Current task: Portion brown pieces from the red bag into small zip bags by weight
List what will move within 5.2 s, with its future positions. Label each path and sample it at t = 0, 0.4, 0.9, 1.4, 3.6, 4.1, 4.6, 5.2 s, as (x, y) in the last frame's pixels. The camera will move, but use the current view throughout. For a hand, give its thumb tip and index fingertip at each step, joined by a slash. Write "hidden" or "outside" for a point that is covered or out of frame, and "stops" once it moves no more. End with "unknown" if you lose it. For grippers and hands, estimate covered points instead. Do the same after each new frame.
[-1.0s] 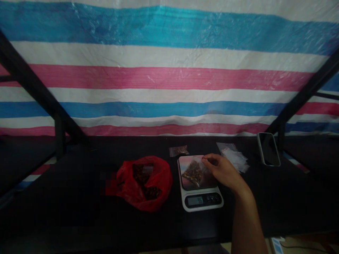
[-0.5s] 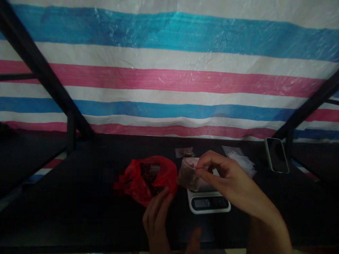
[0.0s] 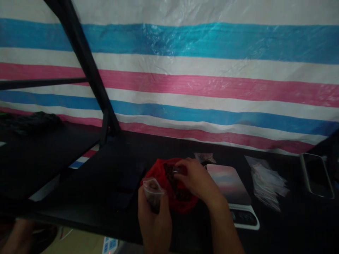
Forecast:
small clear zip bag: (154, 193) (152, 188) (165, 186) (173, 185) (220, 180) (220, 180) (218, 169) (206, 163)
small clear scoop cup: (177, 171) (173, 174) (178, 169) (177, 178) (175, 170) stops
left hand: (163, 188)/(158, 185) (158, 186)/(154, 182) (167, 184)/(163, 176) (175, 187)/(172, 180) unknown
right hand: (177, 173)/(174, 167) (176, 178)/(164, 171) (182, 175)/(173, 165) (187, 183)/(162, 183) (237, 162)/(231, 159) (226, 162)/(220, 159) (231, 162)/(227, 154) (212, 155)/(214, 146)

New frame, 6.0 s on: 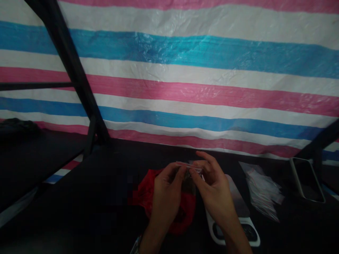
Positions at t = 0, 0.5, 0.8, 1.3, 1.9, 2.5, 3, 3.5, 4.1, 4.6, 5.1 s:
small clear zip bag: (188, 176) (188, 184) (193, 190) (226, 153) (220, 169) stops
small clear zip bag: hidden hidden hidden hidden (255, 181) (268, 174) (183, 171) (168, 174) (171, 186) (152, 178) (151, 185)
red plastic bag of brown pieces: (165, 200) (165, 200) (165, 200) (165, 200) (165, 200) (165, 200) (165, 200) (165, 200) (165, 200) (171, 200) (175, 194)
left hand: (187, 166)/(189, 168) (186, 173)/(184, 175) (190, 181)/(192, 184) (156, 155)/(165, 155) (160, 156)/(167, 161) (174, 161)/(178, 166) (188, 176)/(178, 158) (175, 174)/(169, 154) (187, 197)/(183, 173) (167, 176)/(165, 186) (162, 181)/(164, 193)
right hand: (190, 167)/(196, 153) (195, 172)/(203, 153) (198, 176)/(206, 164) (226, 156)/(233, 154) (252, 179)/(253, 176) (270, 174)/(271, 177) (188, 169)/(188, 174) (169, 179)/(168, 175) (180, 186)/(172, 188) (181, 202)/(170, 198) (208, 175)/(199, 179)

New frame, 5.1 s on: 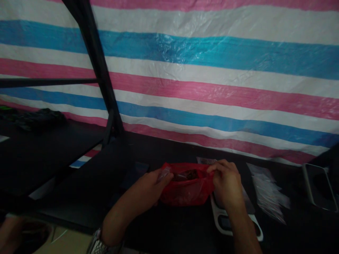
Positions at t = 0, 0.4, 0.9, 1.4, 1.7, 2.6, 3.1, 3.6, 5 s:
small clear zip bag: (164, 174) (168, 182) (167, 175) (166, 172) (170, 174) (175, 177) (172, 178) (165, 173) (151, 165)
small clear scoop cup: (182, 176) (183, 177) (184, 177) (186, 177) (186, 170) (182, 174) (180, 171) (189, 177) (192, 173)
left hand: (174, 172)/(175, 183) (178, 184)/(178, 193) (179, 182)/(181, 180) (180, 177)/(178, 173) (178, 180)/(180, 175) (186, 180)/(186, 176) (183, 178)/(182, 162) (174, 174)/(175, 167) (168, 163)/(164, 163)
right hand: (217, 172)/(207, 174) (186, 179)/(177, 176) (195, 185)/(181, 178) (185, 183)/(176, 175) (190, 175)/(183, 165) (187, 178)/(170, 169) (185, 175)/(174, 163) (194, 181)/(183, 173) (199, 180)/(186, 169)

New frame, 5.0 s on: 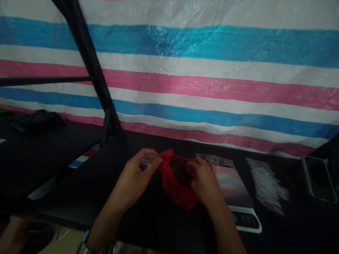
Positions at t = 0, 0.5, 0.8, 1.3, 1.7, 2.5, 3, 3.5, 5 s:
small clear zip bag: (147, 162) (159, 167) (157, 165) (166, 166) (168, 167) (156, 165) (162, 161) (151, 165) (165, 168)
small clear scoop cup: (190, 169) (179, 171) (178, 168) (179, 165) (181, 159) (184, 172) (179, 167) (175, 171) (169, 162)
red plastic bag of brown pieces: (181, 181) (182, 182) (181, 181) (181, 182) (181, 182) (181, 182) (180, 181) (178, 184) (180, 190)
left hand: (164, 159)/(161, 160) (174, 165)/(166, 163) (168, 162)/(164, 160) (174, 168)/(172, 158) (177, 171)/(175, 159) (166, 160)/(163, 162) (168, 165)/(165, 160) (162, 165)/(158, 164) (171, 165)/(172, 165)
right hand: (197, 175)/(184, 165) (185, 175)/(171, 167) (181, 172)/(172, 165) (182, 171)/(178, 160) (185, 164)/(182, 153) (192, 174)/(180, 166) (187, 167)/(175, 161) (184, 175)/(170, 170) (180, 164)/(167, 169)

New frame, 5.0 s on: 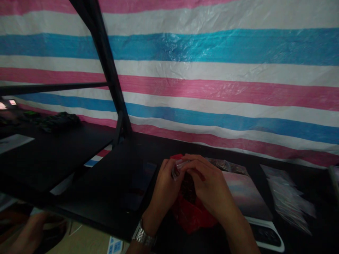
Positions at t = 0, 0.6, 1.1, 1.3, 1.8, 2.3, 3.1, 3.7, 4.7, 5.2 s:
small clear zip bag: (175, 171) (173, 187) (171, 179) (171, 178) (173, 179) (179, 178) (175, 175) (171, 193) (174, 183) (174, 181)
small clear scoop cup: (181, 165) (193, 182) (189, 183) (189, 184) (190, 172) (183, 172) (183, 170) (194, 187) (192, 184) (190, 182)
red plastic bag of brown pieces: (192, 195) (192, 195) (194, 193) (194, 194) (194, 196) (194, 196) (194, 196) (196, 197) (198, 194) (198, 198)
left hand: (182, 168)/(183, 169) (178, 187)/(178, 186) (176, 186)/(176, 179) (177, 186)/(177, 179) (177, 177)/(177, 180) (185, 176)/(185, 169) (184, 175)/(176, 164) (180, 188)/(174, 189) (182, 185)/(177, 178) (182, 176)/(177, 174)
right hand: (192, 168)/(180, 172) (205, 192)/(187, 182) (202, 192)/(185, 180) (200, 193)/(182, 181) (194, 181)/(187, 168) (194, 176)/(175, 176) (194, 172)/(180, 167) (207, 195)/(188, 184) (200, 192)/(185, 179) (194, 188)/(185, 177)

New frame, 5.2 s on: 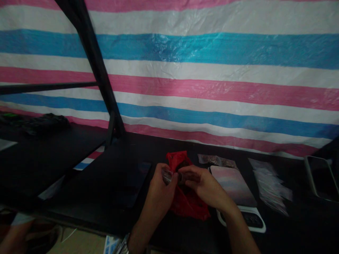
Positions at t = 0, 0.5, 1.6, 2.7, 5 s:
small clear zip bag: (167, 177) (168, 175) (175, 176) (178, 168) (231, 185)
small clear scoop cup: (182, 177) (182, 171) (177, 170) hidden (186, 174)
left hand: (174, 172)/(170, 171) (177, 172)/(172, 166) (183, 177)/(176, 162) (177, 174)/(177, 154) unknown
right hand: (186, 183)/(177, 173) (187, 175)/(181, 161) (187, 172)/(167, 164) (185, 163)/(183, 164) (246, 169)/(240, 172)

